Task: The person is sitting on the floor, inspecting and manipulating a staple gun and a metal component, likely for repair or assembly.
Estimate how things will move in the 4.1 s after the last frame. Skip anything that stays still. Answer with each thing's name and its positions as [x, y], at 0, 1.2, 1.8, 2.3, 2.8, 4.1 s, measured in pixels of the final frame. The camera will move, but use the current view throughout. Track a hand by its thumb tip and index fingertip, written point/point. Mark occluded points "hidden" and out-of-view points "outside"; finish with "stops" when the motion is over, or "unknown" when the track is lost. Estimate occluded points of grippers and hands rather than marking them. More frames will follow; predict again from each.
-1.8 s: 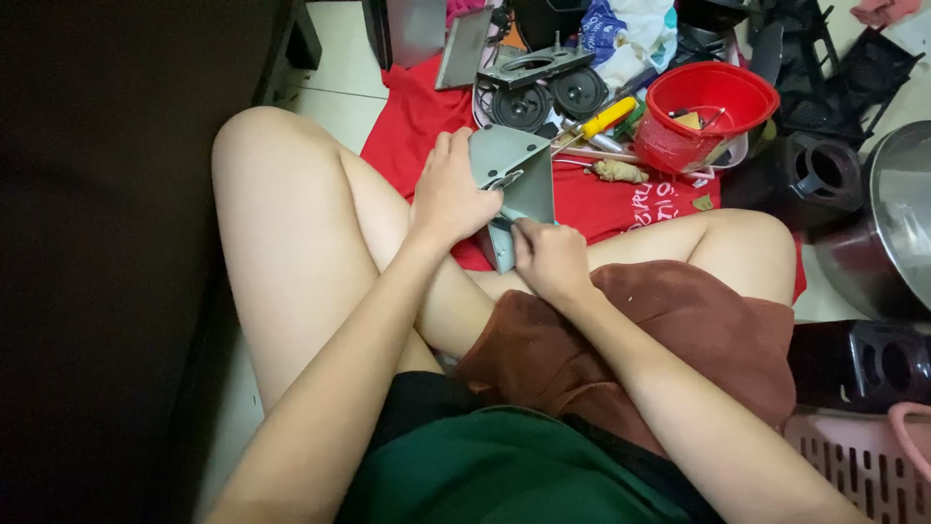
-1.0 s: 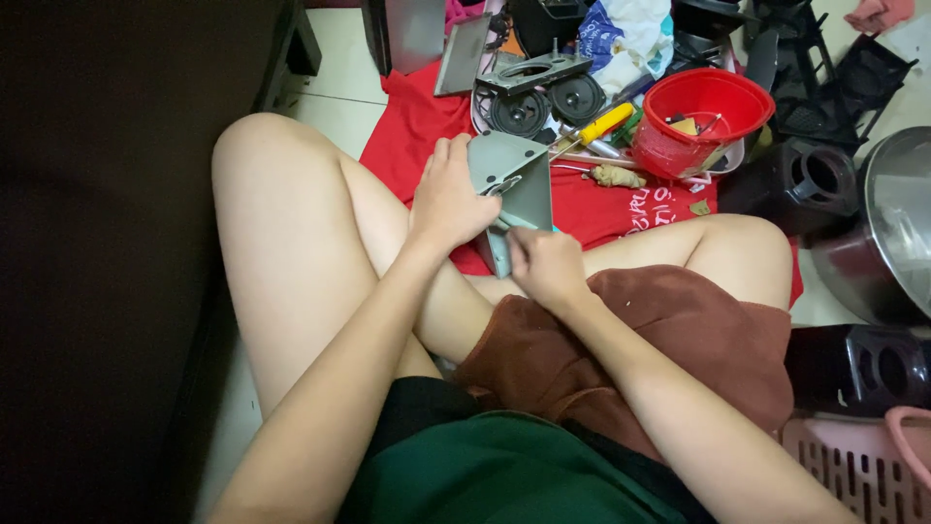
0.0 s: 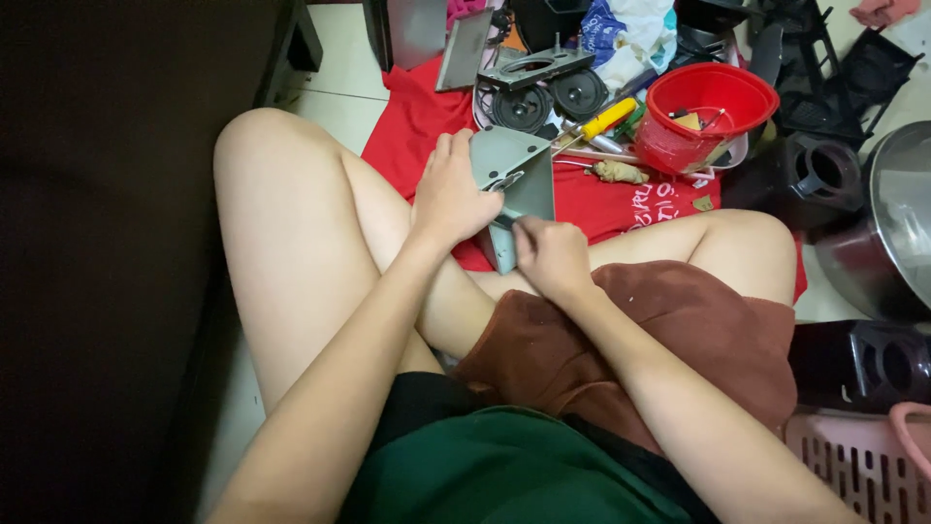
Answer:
small dark sandpaper piece: [506, 221] [507, 226] [498, 244] [501, 233] [511, 219] [499, 241]
right hand: [519, 231]/[516, 227] [518, 238]/[515, 237] [507, 249]/[499, 246] [512, 240]/[508, 236] [521, 231]/[518, 228] [507, 245]/[501, 244]

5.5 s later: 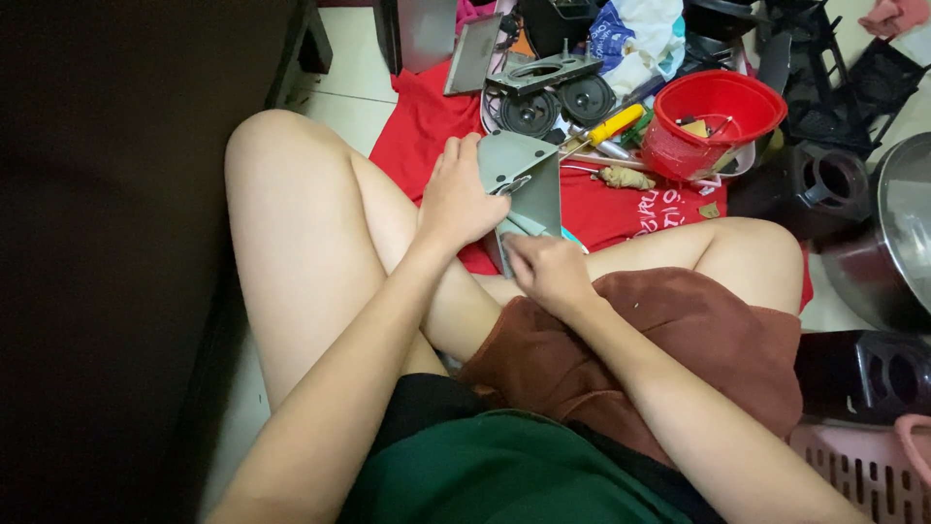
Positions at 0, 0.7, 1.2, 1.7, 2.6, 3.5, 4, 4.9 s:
small dark sandpaper piece: [503, 243] [512, 221] [504, 235] [516, 221] [518, 217] [531, 194] [505, 220] [505, 225]
right hand: [513, 249]/[504, 242] [521, 230]/[516, 228] [510, 242]/[504, 240] [524, 232]/[522, 230] [521, 231]/[518, 228] [542, 205]/[532, 201] [506, 225]/[505, 234] [500, 232]/[508, 238]

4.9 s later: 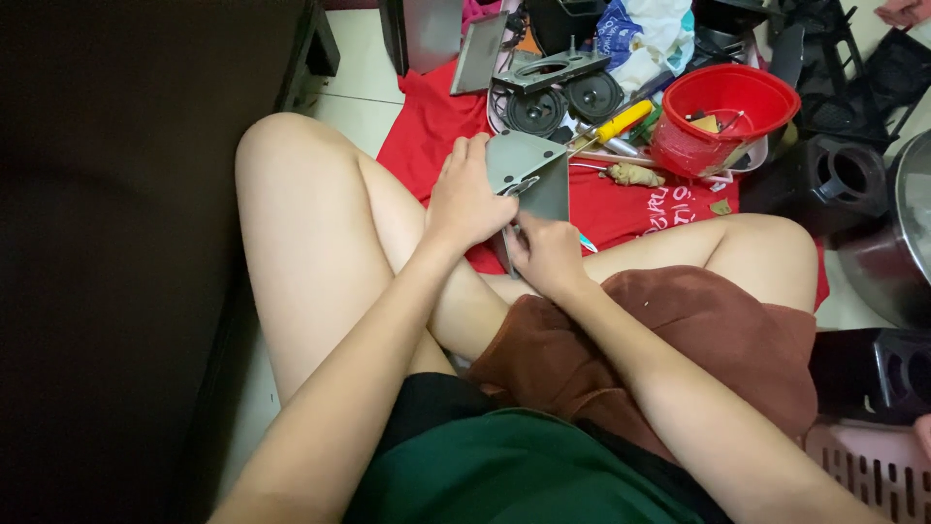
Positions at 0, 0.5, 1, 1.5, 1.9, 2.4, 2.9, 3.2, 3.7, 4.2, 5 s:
small dark sandpaper piece: [514, 223] [520, 206] [518, 219] [517, 217] [523, 208] [514, 222] [525, 204] [527, 202] [511, 218] [517, 211] [529, 196]
right hand: [508, 230]/[517, 236] [517, 231]/[527, 229] [522, 227]/[530, 238] [518, 229]/[525, 236] [519, 223]/[527, 229] [513, 227]/[519, 232] [525, 213]/[534, 222] [526, 211]/[536, 221] [512, 227]/[516, 234] [519, 216]/[520, 220] [529, 204]/[529, 206]

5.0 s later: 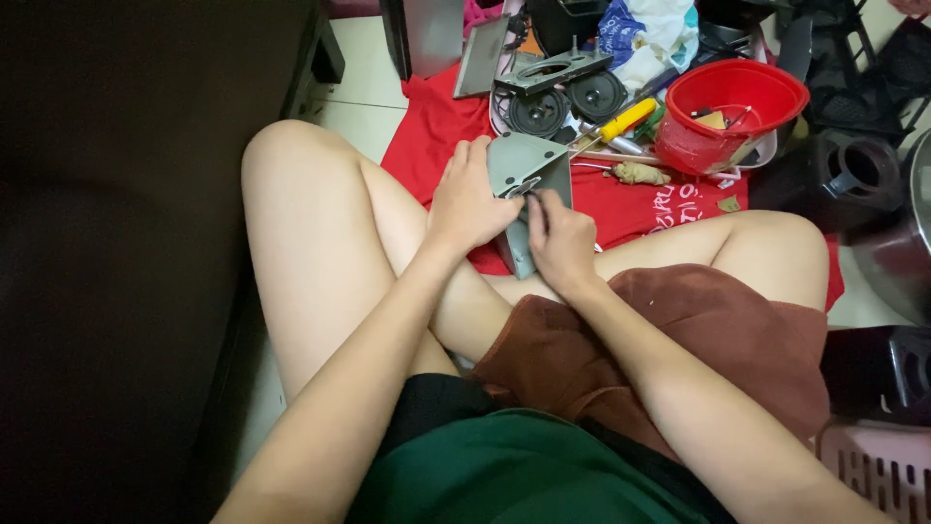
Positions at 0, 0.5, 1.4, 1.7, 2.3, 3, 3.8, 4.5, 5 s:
small dark sandpaper piece: [532, 196] [518, 214] [535, 209] [543, 199] [521, 212] [524, 208] [524, 207] [525, 205] [545, 200]
left hand: [515, 202]/[488, 142] [512, 203]/[489, 143] [529, 202]/[492, 145] [541, 187]/[494, 145] [542, 178]/[492, 143] stops
right hand: [532, 204]/[533, 207] [515, 223]/[521, 230] [523, 213]/[514, 213] [533, 191]/[520, 191] [529, 208]/[524, 203] [528, 191]/[517, 189] [521, 184]/[514, 170] [534, 189]/[525, 172] [566, 195]/[558, 180]

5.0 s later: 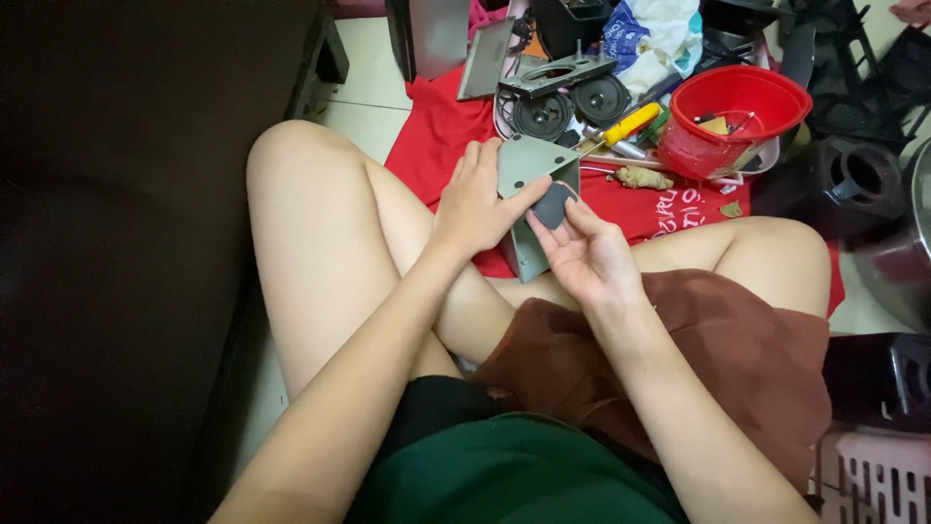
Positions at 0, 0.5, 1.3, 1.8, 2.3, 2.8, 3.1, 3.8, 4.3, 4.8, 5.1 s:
small dark sandpaper piece: [551, 205] [549, 206] [548, 219] [543, 212] [548, 202] [549, 200] [543, 209] [571, 188] [561, 194] [546, 204] [541, 207]
right hand: [573, 200]/[565, 185] [561, 201]/[552, 188] [564, 215]/[557, 213] [552, 195]/[546, 200] [551, 207]/[551, 212] [551, 206]/[545, 212] [540, 212]/[534, 213] [581, 202]/[574, 198] [562, 206]/[558, 202] [544, 214]/[541, 209] [541, 218]/[536, 210]

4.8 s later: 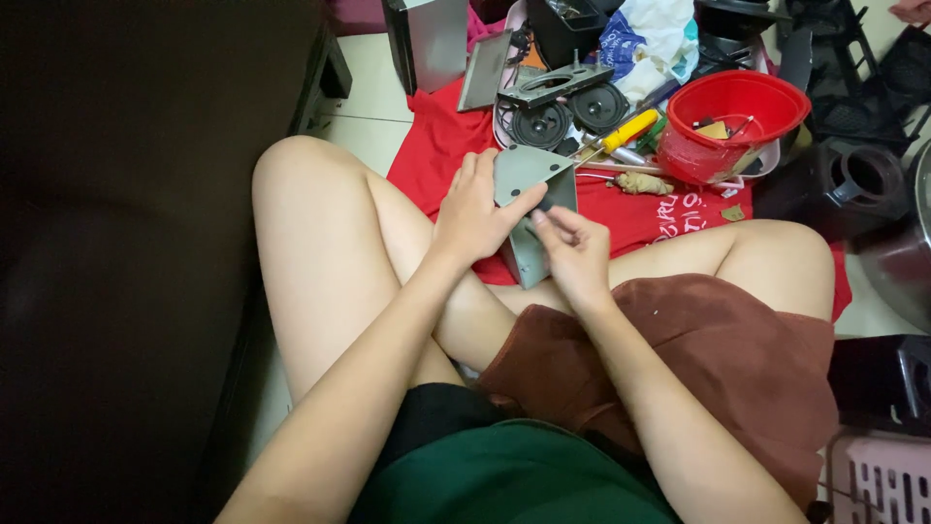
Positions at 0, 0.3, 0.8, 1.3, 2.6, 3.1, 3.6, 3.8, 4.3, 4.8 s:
small dark sandpaper piece: [543, 208] [538, 211] [521, 233] [521, 246] [522, 227] [532, 217] [529, 213] [530, 216] [531, 224] [532, 231]
right hand: [541, 218]/[538, 213] [539, 222]/[533, 214] [527, 249]/[518, 243] [527, 263]/[522, 260] [520, 242]/[513, 244] [534, 224]/[524, 224] [522, 212]/[508, 207] [536, 201]/[518, 201] [525, 214]/[512, 216] [523, 232]/[527, 240]

